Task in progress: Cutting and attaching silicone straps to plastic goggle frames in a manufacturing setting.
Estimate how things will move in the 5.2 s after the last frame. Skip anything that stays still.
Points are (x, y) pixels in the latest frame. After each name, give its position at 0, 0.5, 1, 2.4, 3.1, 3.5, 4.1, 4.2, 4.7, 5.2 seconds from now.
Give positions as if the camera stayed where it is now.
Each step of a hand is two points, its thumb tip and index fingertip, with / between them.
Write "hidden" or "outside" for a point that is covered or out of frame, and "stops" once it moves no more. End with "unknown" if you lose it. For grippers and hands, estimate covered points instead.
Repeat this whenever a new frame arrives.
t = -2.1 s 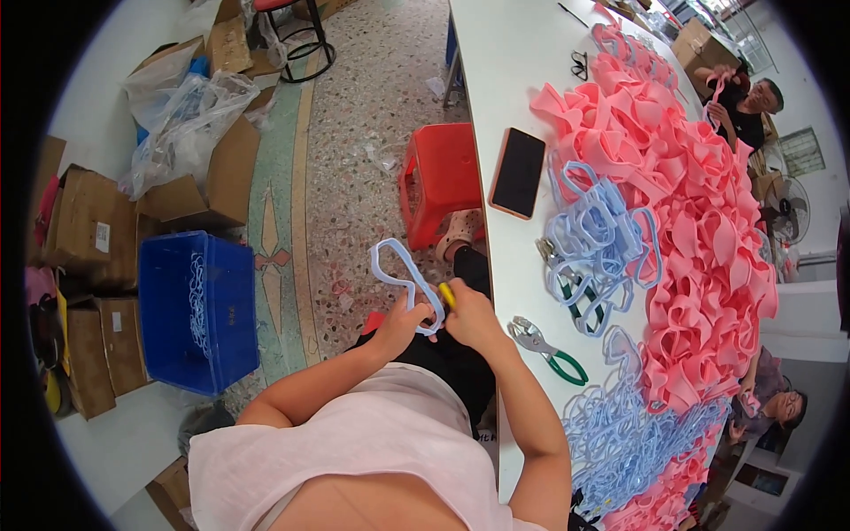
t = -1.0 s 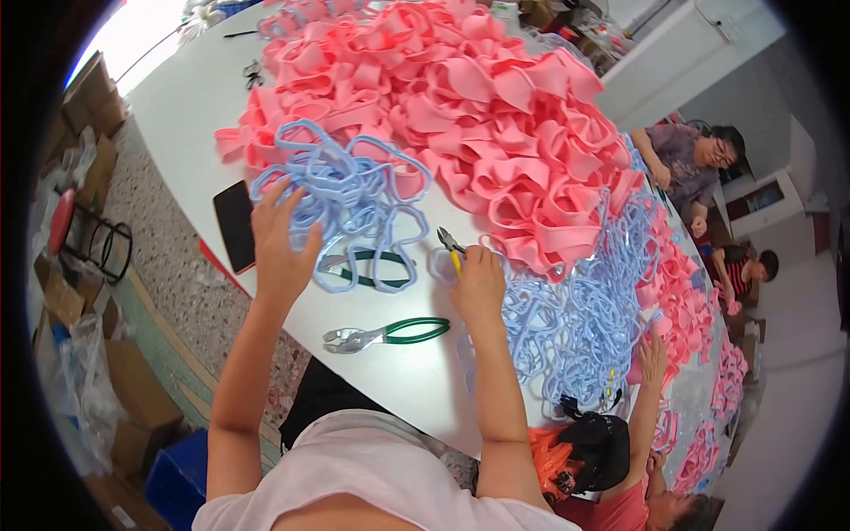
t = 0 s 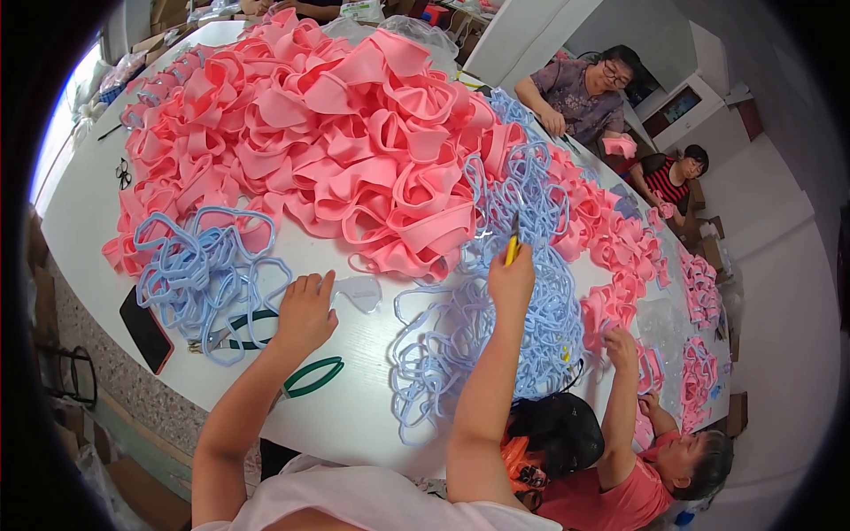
yellow-handled cutters: (513, 246) (518, 156) (509, 171) (277, 331) (254, 364) (218, 390) (179, 397) (184, 395) (268, 335) (497, 238)
light blue goggle frame: hidden hidden hidden (279, 334) (263, 379) (236, 405) (213, 449) (213, 447) (176, 258) (206, 197)
left hand: (332, 315)/(330, 275) (316, 325)/(310, 287) (303, 335)/(296, 300) (209, 352)/(254, 352) (181, 375)/(240, 408) (161, 414)/(216, 431) (159, 468)/(200, 469) (158, 465)/(198, 468) (148, 324)/(157, 305) (203, 293)/(191, 268)
right hand: (498, 257)/(510, 249) (508, 166)/(521, 161) (497, 181)/(504, 174) (307, 332)/(268, 306) (280, 351)/(240, 338) (229, 378)/(211, 375) (194, 397)/(179, 399) (198, 391)/(181, 393) (282, 353)/(253, 335) (475, 248)/(484, 239)

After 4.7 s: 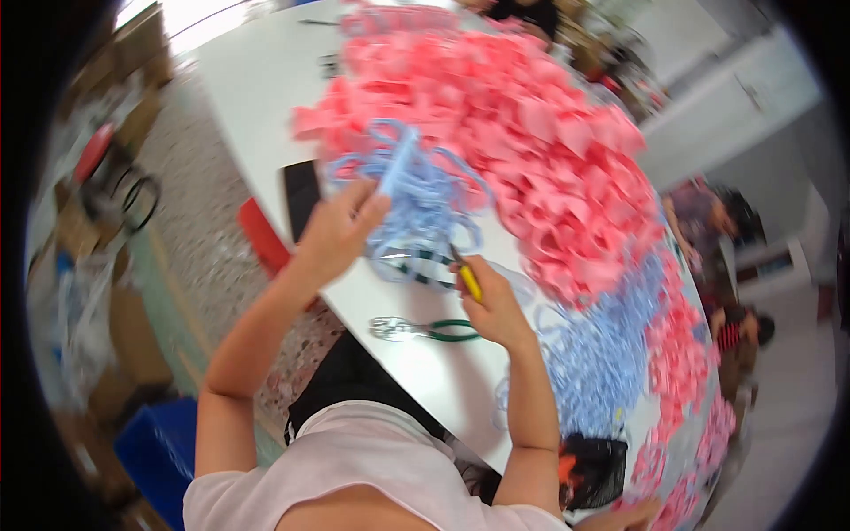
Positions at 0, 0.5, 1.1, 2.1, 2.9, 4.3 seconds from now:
yellow-handled cutters: (466, 276) (625, 299) (674, 344) (659, 339) (533, 302) (356, 303)
light blue goggle frame: (397, 166) (443, 137) stops
light blue goggle frame: hidden hidden hidden (592, 335) (466, 307) (331, 329)
left hand: (376, 198)/(374, 189) (432, 210)/(437, 185) (465, 234)/(480, 217) (569, 323)/(571, 318) (449, 266)/(444, 278) (294, 297)/(302, 305)
right hand: (467, 296)/(452, 268) (608, 298)/(616, 295) (662, 328)/(664, 332) (637, 338)/(642, 330) (522, 308)/(534, 289) (384, 304)/(374, 292)

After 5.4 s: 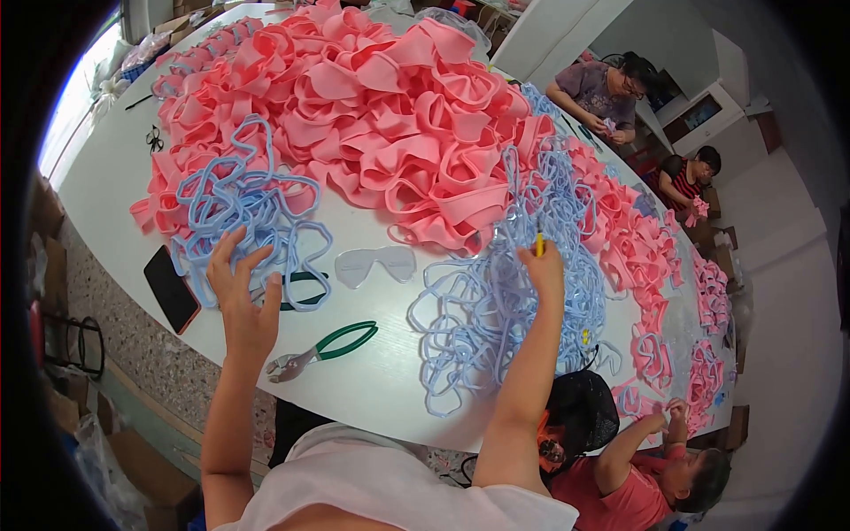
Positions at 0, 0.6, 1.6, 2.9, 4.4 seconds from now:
yellow-handled cutters: (539, 243) (610, 261) (562, 267) (426, 340) (426, 358)
tangle of thin light blue rims: (518, 292) (527, 280) (529, 288) (499, 294) (499, 294)
left hand: (271, 275)/(264, 252) (290, 267)/(290, 248) (281, 273)/(281, 255) (349, 362)/(340, 323) (252, 312)/(261, 298)
right hand: (523, 249)/(538, 249) (586, 270)/(601, 270) (547, 283)/(566, 278) (429, 355)/(437, 345) (448, 218)/(455, 203)

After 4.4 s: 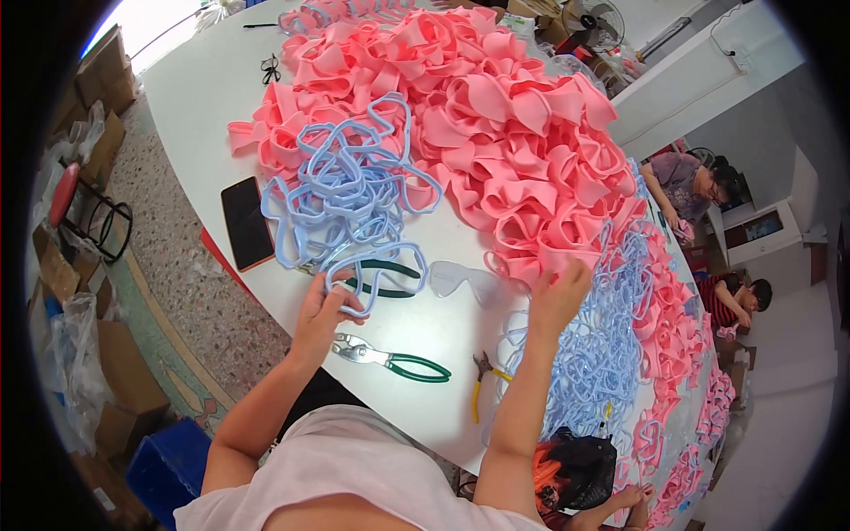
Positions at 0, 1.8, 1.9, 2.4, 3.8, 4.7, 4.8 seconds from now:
light blue goggle frame: (376, 276) (413, 341) (413, 341) (420, 348) (411, 353) (419, 354) (419, 352)
pink silicone goggle skirt: (547, 265) (404, 340) (405, 340) (418, 356) stops
left hand: (338, 284)/(349, 273) (366, 312)/(366, 314) (369, 312)/(368, 311) (395, 335)/(392, 323) (368, 327)/(377, 316) stops
right hand: (546, 266)/(558, 255) (455, 347)/(450, 322) (449, 351)/(449, 325) (453, 352)/(454, 332) (484, 346)/(458, 325) (443, 375)/(421, 337) (450, 373)/(417, 336)

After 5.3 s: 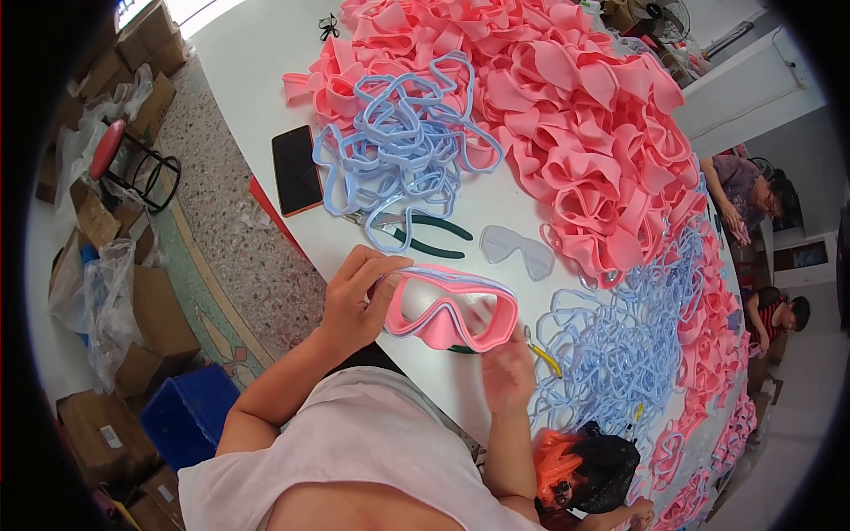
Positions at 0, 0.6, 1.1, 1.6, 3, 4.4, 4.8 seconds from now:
light blue goggle frame: (452, 304) (449, 324) (448, 331) (428, 308) (445, 305) stops
pink silicone goggle skirt: (450, 309) (447, 334) (448, 342) (428, 315) (444, 310) stops
clear goggle lens: (518, 250) (518, 250) (518, 250) (511, 246) (439, 302) (447, 303) (448, 297)
left hand: (398, 274)/(408, 260) (410, 297)/(420, 286) (427, 366)/(436, 292) (412, 336)/(401, 267) (441, 340)/(412, 290) (442, 306)/(443, 288) (432, 299)/(436, 276)
right hand: (500, 353)/(504, 303) (484, 317)/(488, 303) (473, 321)/(479, 305) (527, 259)/(529, 236) (470, 323)/(456, 286) (463, 298)/(472, 291) (468, 295)/(475, 286)

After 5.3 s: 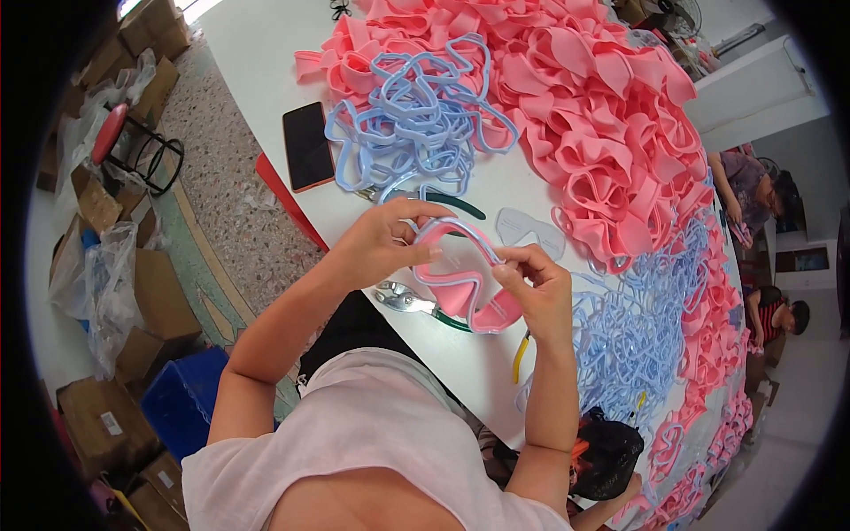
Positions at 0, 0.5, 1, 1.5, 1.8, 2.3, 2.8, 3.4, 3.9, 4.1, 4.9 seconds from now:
light blue goggle frame: (467, 272) (464, 252) (454, 269) (457, 269) (457, 273) (435, 243) (431, 237) (431, 246) (468, 295) (464, 307) (464, 312)
pink silicone goggle skirt: (465, 280) (461, 260) (452, 277) (455, 277) (456, 281) (433, 249) (429, 244) (429, 252) (468, 308) (464, 317) (461, 316)
clear goggle lens: (469, 272) (468, 256) (456, 265) (459, 266) (458, 268) (438, 238) (434, 233) (434, 241) (465, 301) (460, 307) hidden
thin light blue retaining rim: hidden hidden hidden hidden hidden (587, 300) (597, 316) (602, 335) (473, 313) (461, 308) (464, 320)
left hand: (438, 253)/(447, 217) (429, 237)/(429, 197) (424, 300)/(449, 248) (428, 294)/(448, 246) (430, 299)/(444, 251) (413, 267)/(408, 216) (407, 260)/(402, 212) (406, 269)/(404, 220) (444, 346)/(445, 256) (443, 361)/(444, 279) (453, 318)/(464, 290)
right hand: (495, 272)/(499, 255) (508, 276)/(520, 267) (511, 289)/(522, 265) (503, 318)/(511, 301) (508, 293)/(528, 251) (602, 293)/(602, 284) (615, 298)/(621, 295) (628, 317)/(635, 312) (513, 304)/(514, 276) (491, 306)/(491, 281) (477, 323)/(485, 299)

